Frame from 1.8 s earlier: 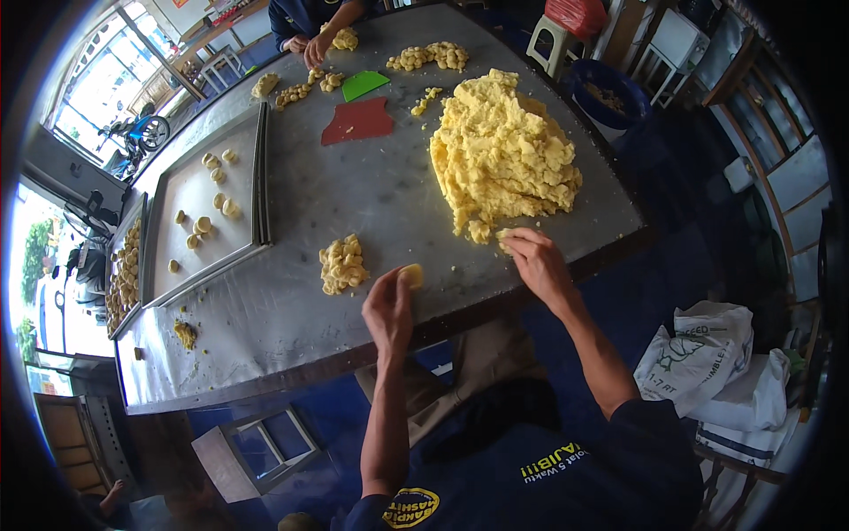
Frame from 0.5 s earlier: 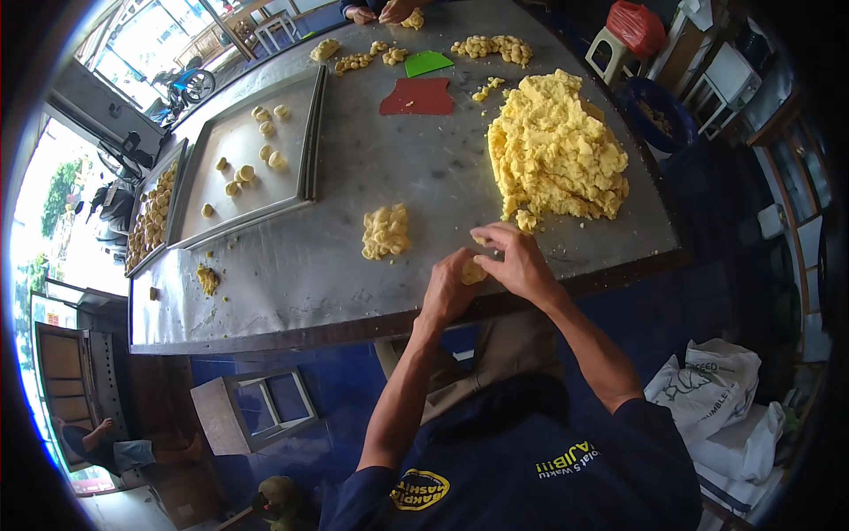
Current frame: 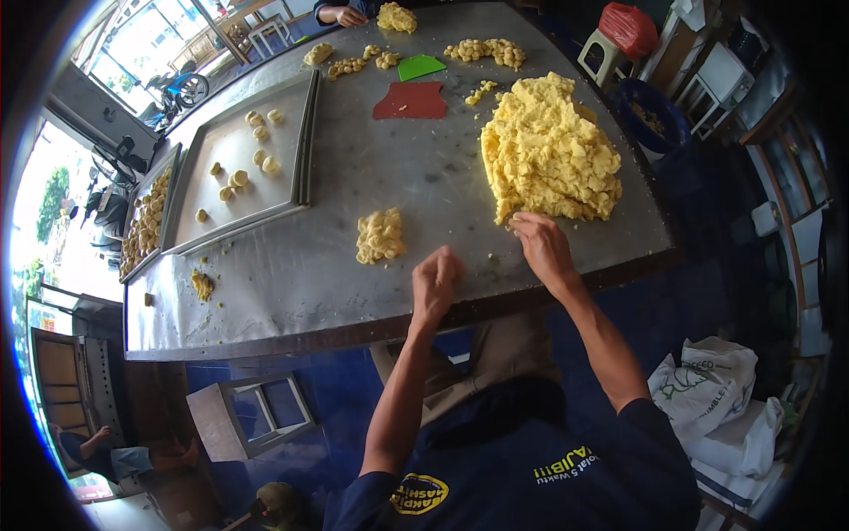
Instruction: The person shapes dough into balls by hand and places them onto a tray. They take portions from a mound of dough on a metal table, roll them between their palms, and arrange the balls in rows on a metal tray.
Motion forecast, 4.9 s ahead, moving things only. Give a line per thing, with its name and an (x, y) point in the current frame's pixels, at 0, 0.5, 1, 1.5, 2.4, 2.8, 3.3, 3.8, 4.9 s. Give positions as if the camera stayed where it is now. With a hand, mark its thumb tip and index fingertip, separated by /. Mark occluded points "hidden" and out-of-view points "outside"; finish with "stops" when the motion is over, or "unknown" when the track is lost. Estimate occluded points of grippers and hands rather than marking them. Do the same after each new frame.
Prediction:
round dough piece: (456, 265) (444, 256) (423, 271) (273, 164) stops
left hand: (447, 247)/(459, 266) (443, 247)/(451, 240) (449, 260)/(447, 251) (451, 207)/(443, 210) (369, 226)/(363, 217) (366, 215)/(365, 219) (372, 237)/(368, 234) (452, 269)/(443, 263) (448, 242)/(434, 226)
right hand: (518, 230)/(511, 213) (533, 248)/(513, 228) (525, 228)/(514, 216) (528, 238)/(527, 215) (539, 234)/(543, 205) (536, 233)/(535, 214) (549, 243)/(541, 216) (547, 232)/(538, 210) (530, 255)/(513, 242)

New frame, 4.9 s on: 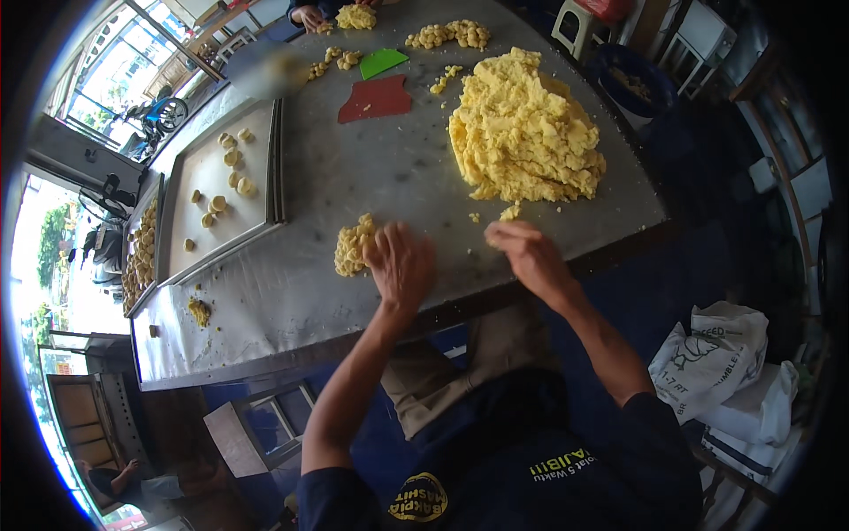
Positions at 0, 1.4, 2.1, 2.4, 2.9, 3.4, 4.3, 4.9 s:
small clump of dough pieces: (353, 247) (353, 247) (353, 247) (353, 247) (353, 247) (353, 247) (353, 247) (356, 229)
round dough piece: hidden (437, 267) (435, 266) (434, 266) (427, 250) (415, 265) (255, 202) hidden
left hand: (423, 243)/(407, 228) (453, 268)/(440, 259) (457, 257)/(451, 260) (424, 244)/(440, 255) (416, 238)/(435, 243) (410, 261)/(410, 253) (323, 226)/(304, 215) (327, 210)/(330, 211)
right hand: (510, 246)/(491, 235) (448, 276)/(438, 259) (479, 241)/(476, 214) (539, 196)/(526, 173) (522, 200)/(527, 179) (527, 218)/(530, 195) (535, 212)/(538, 190) (528, 219)/(529, 195)

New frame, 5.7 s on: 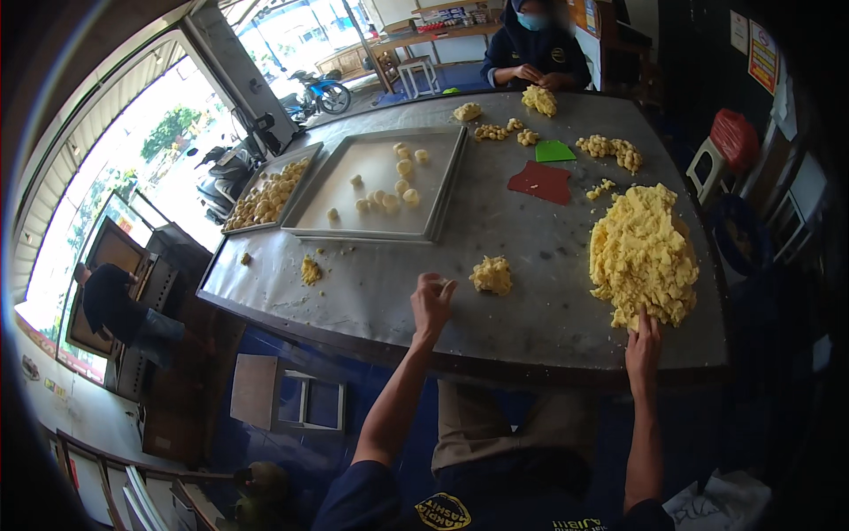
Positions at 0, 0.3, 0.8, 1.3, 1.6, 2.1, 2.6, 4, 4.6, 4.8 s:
round dough piece: hidden hidden hidden hidden (520, 327) (572, 328) hidden (549, 320) (492, 258) (477, 242)
yellow filling lump: hidden hidden (639, 332) (626, 344) (604, 337) (570, 331) hidden hidden hidden hidden
left hand: (456, 290)/(443, 278) (476, 310)/(471, 301) (534, 298)/(530, 284) (524, 304)/(518, 293) (512, 325)/(507, 316) (552, 322)/(554, 318) (558, 341)/(552, 330) (543, 313)/(551, 321) (534, 329)/(535, 325) (523, 324)/(525, 319)
right hand: (634, 336)/(643, 311) (630, 335)/(636, 315) (643, 340)/(644, 317) (628, 351)/(625, 337) (613, 352)/(602, 337) (575, 342)/(578, 320) (560, 340)/(556, 327) (618, 310)/(637, 290) (622, 337)/(624, 316) (624, 332)/(637, 310)

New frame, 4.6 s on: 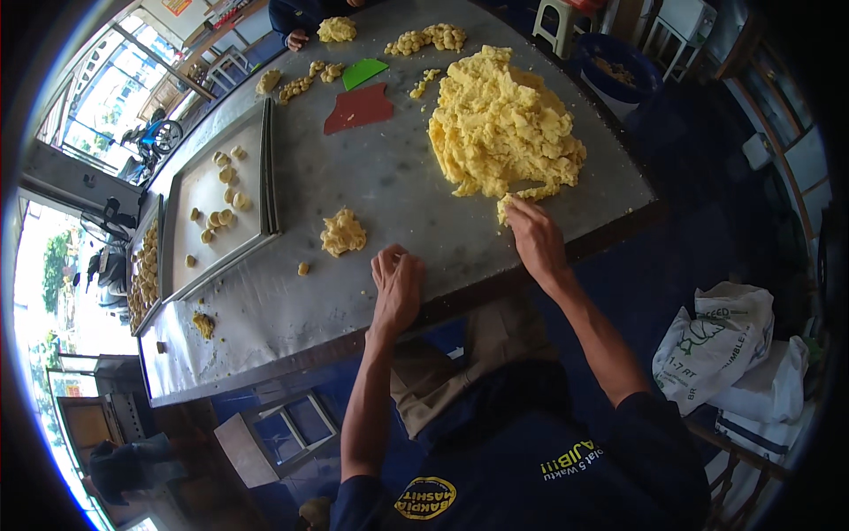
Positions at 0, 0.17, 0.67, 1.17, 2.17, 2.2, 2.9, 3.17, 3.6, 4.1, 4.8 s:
round dough piece: (323, 224) (300, 217) (242, 200) stops
round dough piece: (304, 268) (304, 268) (304, 268) hidden hidden hidden (408, 264) (404, 271) (425, 255) (432, 259) (446, 268)
yellow filling lump: hidden hidden hidden hidden (530, 205) (530, 207) (534, 207) (518, 215) (464, 245) (434, 255) hidden
left hand: (414, 263)/(413, 258) (399, 265)/(399, 258) (384, 222)/(385, 219) (302, 263)/(283, 247) (414, 228)/(400, 214) (418, 235)/(406, 220) (412, 270)/(399, 261) (394, 269)/(386, 264) (415, 249)/(415, 241) (451, 263)/(437, 251) (458, 258)/(449, 254)
right hand: (517, 222)/(508, 200) (516, 216)/(519, 187) (515, 219)/(521, 188) (526, 213)/(532, 183) (539, 212)/(532, 185) (541, 217)/(533, 188) (545, 211)/(534, 191) (533, 235)/(515, 219) (473, 259)/(464, 234) (445, 265)/(436, 249) (459, 242)/(453, 213)

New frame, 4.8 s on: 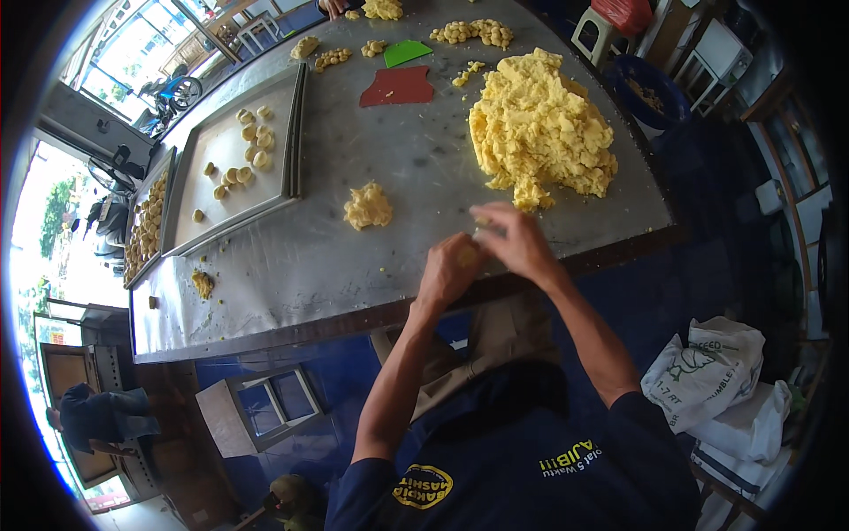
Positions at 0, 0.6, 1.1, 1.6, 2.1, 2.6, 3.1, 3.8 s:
round dough piece: (467, 258) (443, 255) (421, 253) (430, 249) hidden hidden hidden hidden
left hand: (480, 249)/(472, 244) (437, 242)/(442, 242) (410, 232)/(413, 235) (428, 252)/(423, 236) (336, 209)/(334, 194) (345, 213)/(350, 216) (362, 246)/(358, 227) (442, 212)/(429, 196)
right hand: (484, 234)/(482, 204) (532, 218)/(532, 196) (533, 223)/(534, 197) (535, 223)/(534, 195) (534, 210)/(532, 182) (533, 210)/(534, 189) (554, 218)/(551, 191) (561, 212)/(556, 192)

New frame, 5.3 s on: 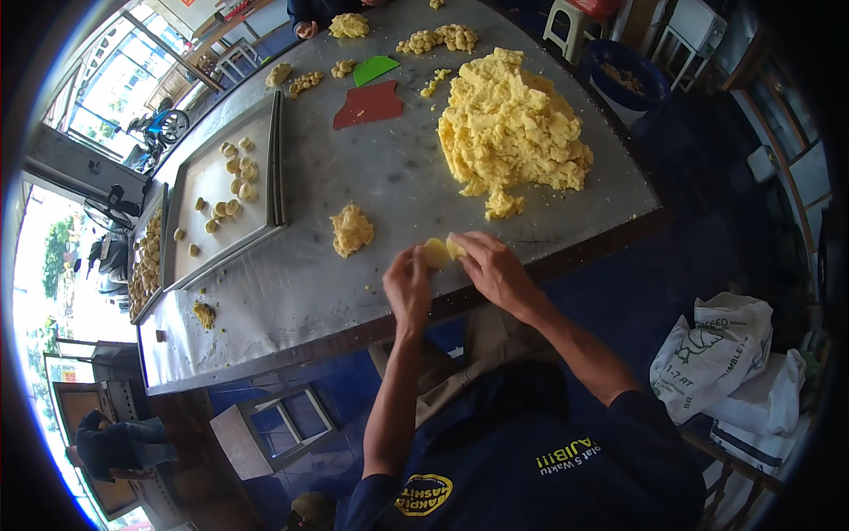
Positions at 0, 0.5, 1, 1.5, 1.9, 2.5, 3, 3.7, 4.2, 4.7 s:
round dough piece: (435, 252) (440, 261) (443, 268) (414, 253) (407, 259) (397, 268) (323, 249) (244, 193) hidden hidden
yellow filling lump: hidden hidden hidden (498, 215) (504, 206) (499, 200) (507, 202) (514, 205) (503, 207) (506, 208)
left hand: (425, 249)/(430, 245) (451, 260)/(437, 253) (458, 265)/(448, 254) (402, 244)/(419, 248) (411, 263)/(406, 254) (382, 212)/(381, 217) (331, 269)/(315, 252) (342, 229)/(345, 230) (351, 258)/(353, 249) (396, 275)/(389, 262)
right hand: (467, 259)/(454, 239) (449, 263)/(440, 247) (446, 263)/(445, 233) (509, 221)/(505, 201) (515, 219)/(513, 200) (508, 209)/(503, 193) (520, 210)/(513, 187) (522, 217)/(514, 195) (517, 212)/(506, 203) (524, 216)/(518, 198)

